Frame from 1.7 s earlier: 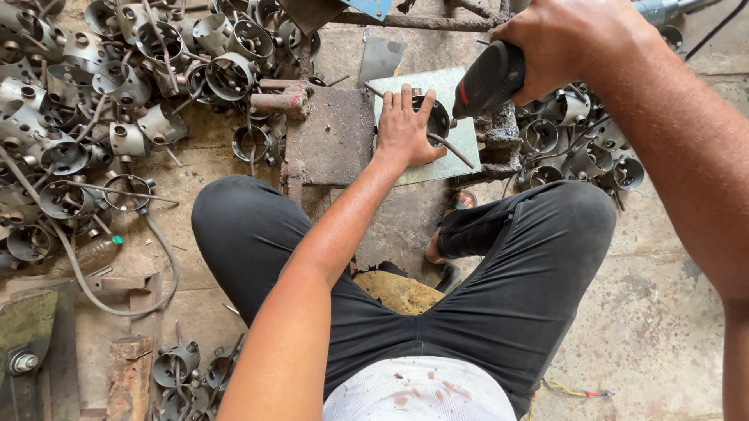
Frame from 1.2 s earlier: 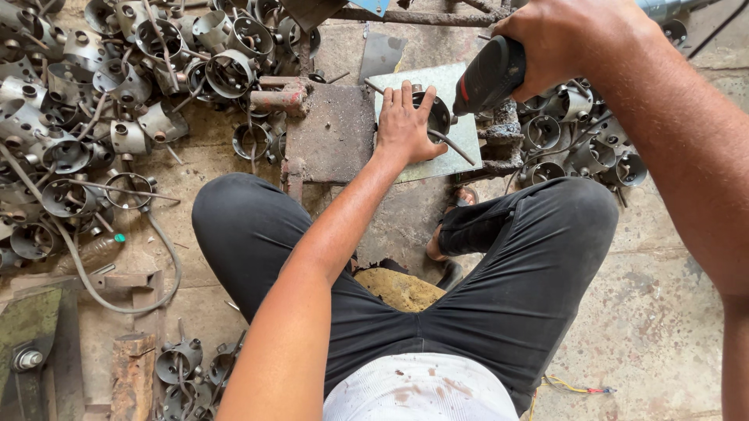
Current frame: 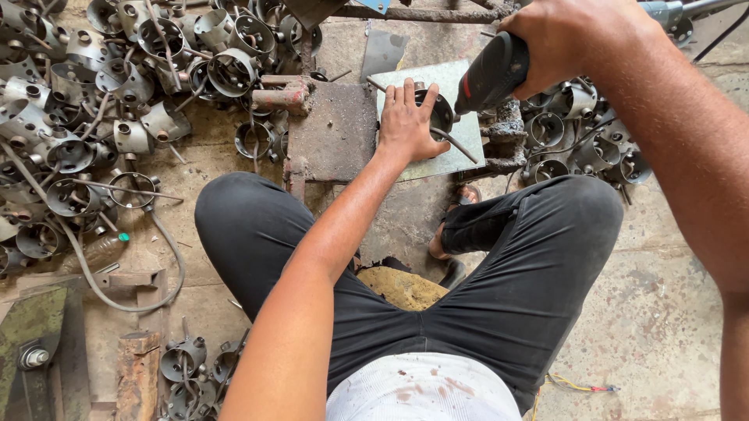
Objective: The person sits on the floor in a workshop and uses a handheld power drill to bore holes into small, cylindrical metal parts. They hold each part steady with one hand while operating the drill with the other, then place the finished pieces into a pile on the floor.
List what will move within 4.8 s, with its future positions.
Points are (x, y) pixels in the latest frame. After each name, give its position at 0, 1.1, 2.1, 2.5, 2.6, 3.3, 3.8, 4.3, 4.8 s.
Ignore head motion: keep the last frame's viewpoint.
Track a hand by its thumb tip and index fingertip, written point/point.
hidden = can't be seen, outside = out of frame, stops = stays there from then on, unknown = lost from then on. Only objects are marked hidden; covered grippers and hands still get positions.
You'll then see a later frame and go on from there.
corded power drill: (493, 74) (506, 71) (491, 73) (496, 74) (495, 74) (497, 69) (540, 51) (536, 95) (534, 93)
right hand: (521, 99)/(518, 51) (536, 98)/(529, 29) (510, 102)/(515, 56) (514, 99)/(522, 56) (516, 101)/(525, 58) (519, 98)/(523, 54) (569, 81)/(562, 30) (547, 127)/(562, 60) (551, 124)/(563, 63)

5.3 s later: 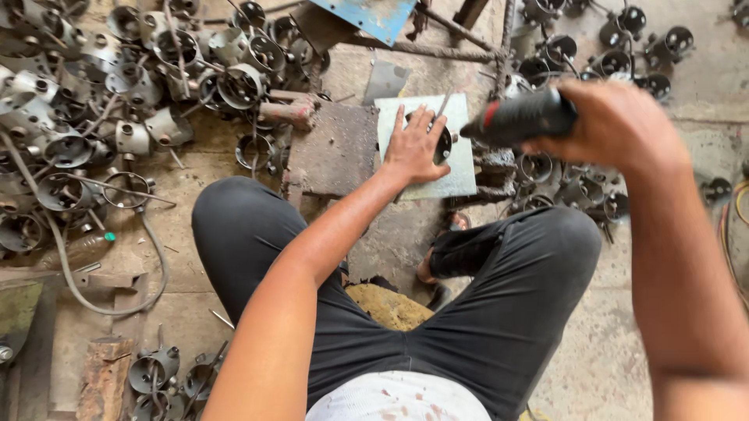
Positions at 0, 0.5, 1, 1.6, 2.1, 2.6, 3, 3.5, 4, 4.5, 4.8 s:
corded power drill: (527, 118) (511, 86) (511, 89) (503, 91) (500, 92) (507, 97) (502, 100) (497, 104) stops
right hand: (534, 146)/(556, 108) (519, 118)/(542, 78) (520, 125)/(539, 88) (516, 127)/(539, 74) (515, 124)/(532, 69) (518, 130)/(538, 83) (513, 128)/(531, 90) (513, 129)/(527, 91) (515, 127)/(526, 88) stops

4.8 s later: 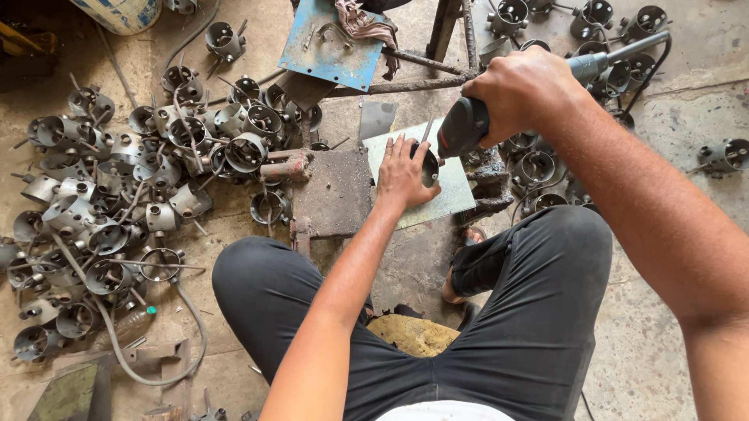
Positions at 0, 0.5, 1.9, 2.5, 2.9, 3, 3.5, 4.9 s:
corded power drill: (463, 125) (463, 124) (458, 123) (469, 117) (467, 117) (463, 115) (456, 119) (454, 112)
right hand: (485, 145)/(481, 104) (486, 143)/(481, 101) (482, 147)/(479, 101) (509, 136)/(462, 78) (498, 135)/(477, 80) (489, 142)/(475, 89) (474, 144)/(458, 86) (473, 131)/(471, 93)

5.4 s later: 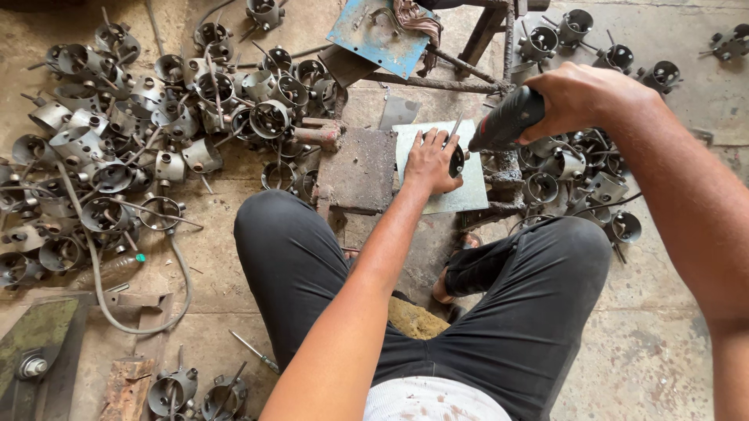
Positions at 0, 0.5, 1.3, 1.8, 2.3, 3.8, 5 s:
corded power drill: (509, 118) (508, 116) (529, 168) (515, 204) (515, 215) (451, 169) (474, 161)
metal cylinder part with rods: (445, 158) (444, 161) (444, 165) (439, 157) (535, 46) hidden hidden
metal cylinder part with rods: hidden hidden hidden hidden hidden (184, 86) (243, 95)
left hand: (458, 182)/(453, 135) (457, 184)/(453, 136) (454, 191)/(449, 131) (458, 171)/(435, 127) (549, 57)/(529, 52) (345, 53)/(320, 39) (286, 128)/(283, 111)
right hand: (529, 142)/(528, 110) (526, 142)/(525, 109) (541, 190)/(546, 149) (520, 235)/(517, 194) (527, 246)/(516, 202) (456, 202)/(467, 152) (336, 169)/(341, 129)

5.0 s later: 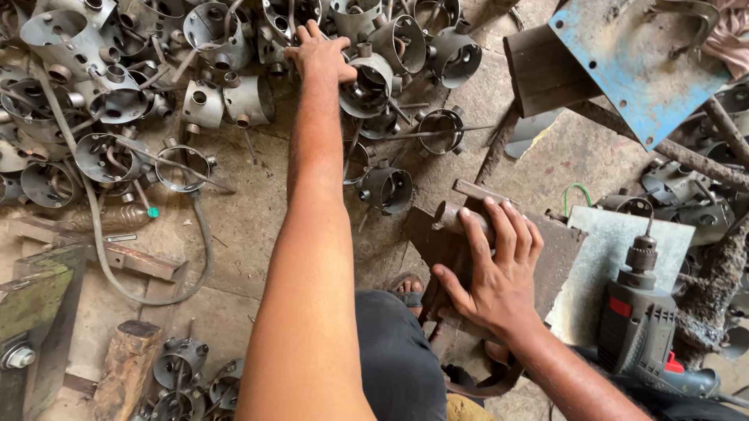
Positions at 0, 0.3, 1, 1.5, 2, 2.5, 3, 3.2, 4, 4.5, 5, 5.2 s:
metal cylinder part with rods: (365, 88) (370, 103) (342, 211) (331, 260) (360, 268) stops
metal cylinder part with rods: (293, 16) (291, 36) (261, 166) (285, 281) hidden hidden hidden hidden hidden hidden hidden hidden
metal cylinder part with rods: hidden hidden (324, 131) (324, 131) (324, 131) (324, 131) (330, 135) (330, 131) (281, 222) (292, 276) (270, 263) (270, 263)
metal cylinder part with rods: hidden hidden (385, 147) (385, 147) (385, 147) (385, 147) (385, 147) (388, 143) (352, 220) (322, 226) hidden hidden
metal cylinder part with rods: hidden hidden (292, 101) (292, 101) (292, 101) (292, 101) (292, 101) (292, 101) (292, 101) (292, 101) (297, 88) (309, 109)
metal cylinder part with rods: (398, 44) (398, 44) (398, 44) (398, 44) (398, 44) (398, 44) (381, 86) (363, 146) stops
left hand: (344, 81)/(344, 45) (356, 99)/(345, 65) (339, 200)/(321, 166) (334, 260)/(297, 242) (371, 218)/(351, 192) (384, 132)/(387, 80) (379, 134)/(348, 106) (378, 143)/(357, 105) (332, 209)/(329, 194) (346, 278)/(340, 230) (323, 107)/(302, 61) (341, 127)/(326, 93)
right hand: (435, 265)/(464, 211) (436, 265)/(466, 211) (440, 262)/(469, 209) (441, 262)/(470, 207) (444, 271)/(474, 215) (447, 286)/(480, 227) (451, 291)/(485, 234) (453, 289)/(490, 232) (462, 273)/(498, 214) (460, 278)/(496, 218) (453, 280)/(487, 220) (452, 283)/(486, 222)

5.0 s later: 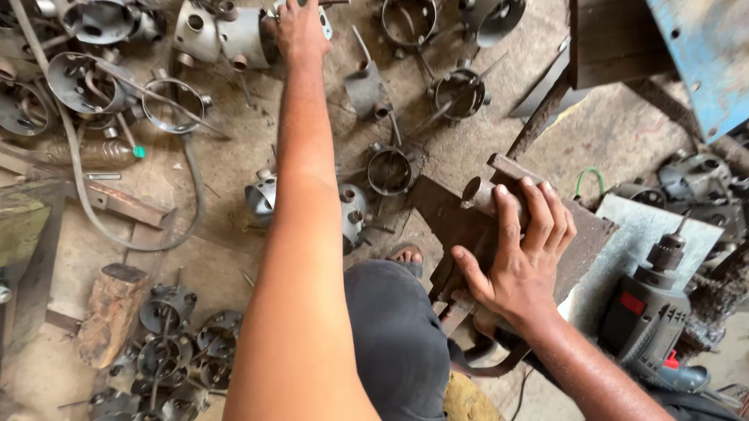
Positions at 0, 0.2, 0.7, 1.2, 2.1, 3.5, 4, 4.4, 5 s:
corded power drill: (646, 322) (646, 322) (646, 322) (646, 322) (646, 322) (646, 322) (646, 322) (648, 331) (621, 288)
metal cylinder part with rods: (307, 21) (317, 48) (329, 59) (276, 120) (243, 122) hidden hidden hidden hidden
metal cylinder part with rods: (367, 91) (367, 91) (381, 115) (325, 193) hidden hidden hidden hidden hidden
metal cylinder part with rods: hidden hidden hidden hidden (285, 273) (604, 263) (571, 279) (608, 330) (567, 220)
left hand: (331, 49)/outside (349, 75)/(338, 34) (383, 101)/(369, 63) (313, 165)/(280, 132) (271, 269)/(270, 258) (587, 269)/(627, 274) (569, 319)/(590, 320) (591, 354)/(641, 357) (585, 191)/(567, 171)
right hand: (455, 248)/(502, 191) (454, 251)/(502, 193) (455, 250)/(503, 190) (464, 235)/(512, 177) (481, 204)/(517, 166) (541, 351)/(545, 332) (609, 327)/(615, 317) (648, 327)/(664, 311) (567, 293)/(656, 276)

